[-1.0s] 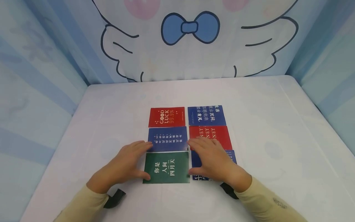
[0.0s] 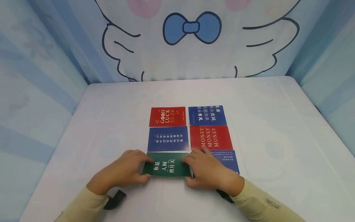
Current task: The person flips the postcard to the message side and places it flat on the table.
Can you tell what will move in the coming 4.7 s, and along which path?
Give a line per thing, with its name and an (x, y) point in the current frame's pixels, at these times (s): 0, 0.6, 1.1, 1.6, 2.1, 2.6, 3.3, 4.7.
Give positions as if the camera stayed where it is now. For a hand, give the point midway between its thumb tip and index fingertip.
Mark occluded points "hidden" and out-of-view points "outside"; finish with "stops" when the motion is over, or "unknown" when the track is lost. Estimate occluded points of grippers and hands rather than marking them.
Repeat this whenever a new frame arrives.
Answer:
green postcard with Chinese text: (167, 165) (167, 152) (168, 152) (166, 158) (166, 160) (166, 161) (165, 165) (161, 165)
left hand: (153, 169) (150, 144) (152, 147) (153, 153) (153, 156) (153, 158) (151, 162) (201, 163)
right hand: (185, 169) (187, 150) (185, 148) (184, 153) (182, 156) (183, 158) (183, 162) (222, 160)

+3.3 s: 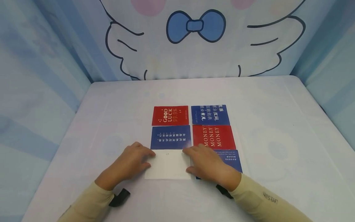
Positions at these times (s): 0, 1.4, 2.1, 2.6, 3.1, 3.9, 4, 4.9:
blue postcard with large Chinese characters: (222, 162) (222, 162) (219, 165) (219, 162) (221, 155) (218, 154) (218, 155) (218, 163)
left hand: (154, 161) (203, 163) (203, 167) (202, 162) (202, 150) (199, 147) (198, 148) (200, 155)
right hand: (186, 161) (225, 160) (230, 168) (232, 166) (240, 152) (238, 148) (238, 149) (235, 157)

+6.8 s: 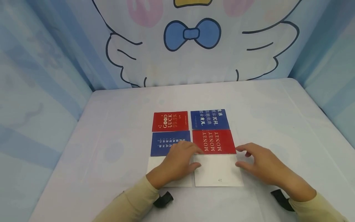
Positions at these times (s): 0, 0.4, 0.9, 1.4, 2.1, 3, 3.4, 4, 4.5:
red MONEY postcard: (214, 142) (214, 142) (214, 142) (213, 142) (213, 140) (215, 135) (216, 133) (216, 134) (214, 138)
left hand: (202, 159) (201, 145) (202, 147) (200, 148) (200, 146) (200, 133) (198, 126) (200, 132) (199, 136)
right hand: (235, 158) (230, 144) (228, 146) (227, 145) (227, 144) (235, 134) (240, 126) (235, 129) (231, 134)

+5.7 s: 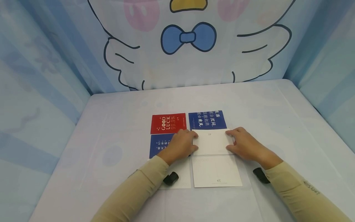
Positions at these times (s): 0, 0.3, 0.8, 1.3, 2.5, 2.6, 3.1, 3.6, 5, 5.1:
blue postcard with small Chinese text: (161, 144) (161, 144) (161, 144) (161, 144) (161, 144) (161, 144) (161, 144) (170, 145) stops
left hand: (198, 142) (198, 142) (198, 142) (198, 142) (183, 146) (178, 147) (158, 147) stops
right hand: (227, 139) (227, 139) (227, 139) (227, 139) (216, 139) (212, 140) (191, 143) (185, 146) stops

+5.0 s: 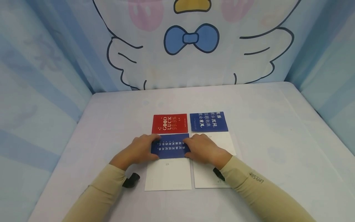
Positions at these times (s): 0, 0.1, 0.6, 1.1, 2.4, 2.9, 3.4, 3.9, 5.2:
blue postcard with small Chinese text: (171, 146) (171, 146) (171, 145) (170, 139) (171, 134) (170, 138) (170, 142) (170, 144) (170, 146)
left hand: (161, 148) (161, 147) (161, 147) (159, 141) (154, 132) (156, 136) (157, 139) (157, 142) (158, 145)
right hand: (185, 148) (185, 148) (184, 148) (186, 141) (190, 126) (187, 132) (186, 135) (185, 139) (184, 143)

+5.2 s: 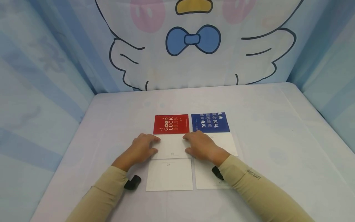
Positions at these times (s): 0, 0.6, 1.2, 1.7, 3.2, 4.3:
red GOOD LUCK postcard: (171, 124) (171, 124) (171, 123) (170, 121) (167, 114) (168, 122)
left hand: (160, 145) (161, 138) (164, 125) (164, 124) (157, 109) (158, 121)
right hand: (185, 144) (185, 136) (184, 124) (183, 124) (186, 107) (183, 119)

